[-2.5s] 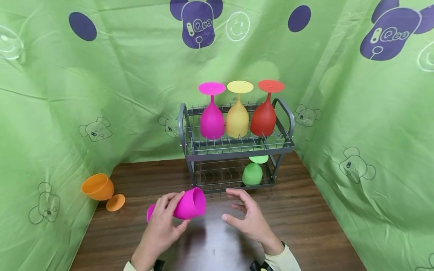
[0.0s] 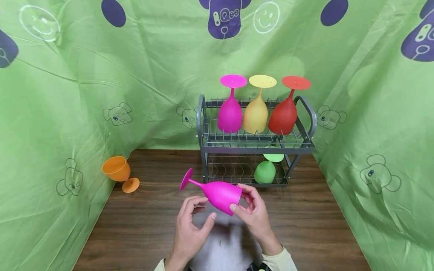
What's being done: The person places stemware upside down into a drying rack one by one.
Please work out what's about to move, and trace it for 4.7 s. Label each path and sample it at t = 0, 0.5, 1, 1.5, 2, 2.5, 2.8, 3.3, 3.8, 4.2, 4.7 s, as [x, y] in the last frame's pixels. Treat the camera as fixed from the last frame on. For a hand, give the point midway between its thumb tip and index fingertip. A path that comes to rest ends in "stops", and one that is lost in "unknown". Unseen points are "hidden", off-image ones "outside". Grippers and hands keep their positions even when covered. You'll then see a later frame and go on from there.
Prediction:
magenta plastic wine glass: [216, 193] [217, 193] [215, 196] [217, 197] [215, 195] [223, 191] [226, 185] [229, 181] [237, 175] [240, 168] [243, 164]
left hand: [210, 208] [209, 202] [212, 200] [214, 202] [213, 199] [221, 196] [225, 189] [228, 184] [235, 178] [239, 171] [242, 167]
right hand: [234, 197] [235, 196] [232, 199] [233, 201] [234, 200] [270, 181] [291, 163] [307, 145] [308, 140] stops

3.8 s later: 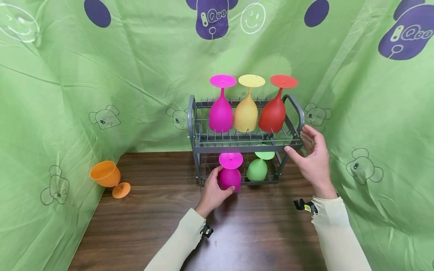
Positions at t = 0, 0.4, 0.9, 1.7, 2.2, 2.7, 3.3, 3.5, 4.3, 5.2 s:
magenta plastic wine glass: [230, 175] [232, 167] [236, 163] [238, 164] stops
left hand: [228, 178] [231, 170] [235, 166] [236, 168] [237, 168] [233, 169] [220, 171] [215, 174] [169, 183] [117, 184]
right hand: [297, 137] [295, 136] [296, 135] [295, 133] [296, 133] [296, 133] [301, 141] [300, 146] [273, 173] [247, 195]

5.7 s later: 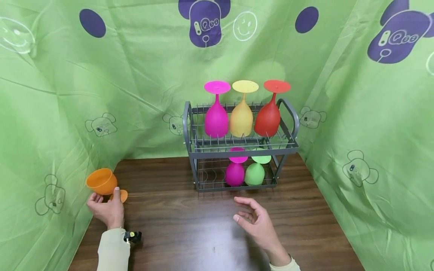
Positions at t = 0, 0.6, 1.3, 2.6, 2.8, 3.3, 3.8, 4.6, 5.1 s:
orange plastic wine glass: [106, 185] [105, 184] [104, 185] [145, 189] [156, 192] [180, 196] [192, 208] [202, 213] [204, 206]
left hand: [102, 192] [100, 188] [99, 189] [139, 194] [151, 197] [177, 201] [193, 212] [203, 218] [202, 213]
right hand: [235, 211] [233, 215] [231, 217] [234, 209] [231, 209] [224, 207] [218, 205] [217, 212] [222, 208]

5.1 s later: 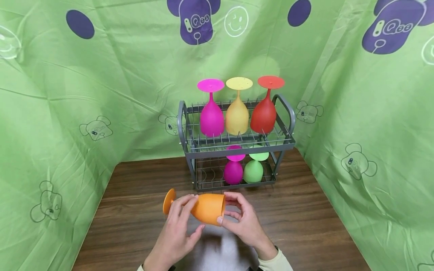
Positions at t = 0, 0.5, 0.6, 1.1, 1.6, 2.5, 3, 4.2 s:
orange plastic wine glass: [201, 207] [203, 199] [202, 199] [201, 204] [200, 203] [203, 190] [209, 183] [212, 168]
left hand: [199, 214] [191, 213] [189, 210] [193, 205] [195, 205] [200, 194] [207, 185] [209, 169]
right hand: [220, 207] [223, 206] [223, 207] [222, 211] [221, 210] [257, 174] [281, 144] [285, 132]

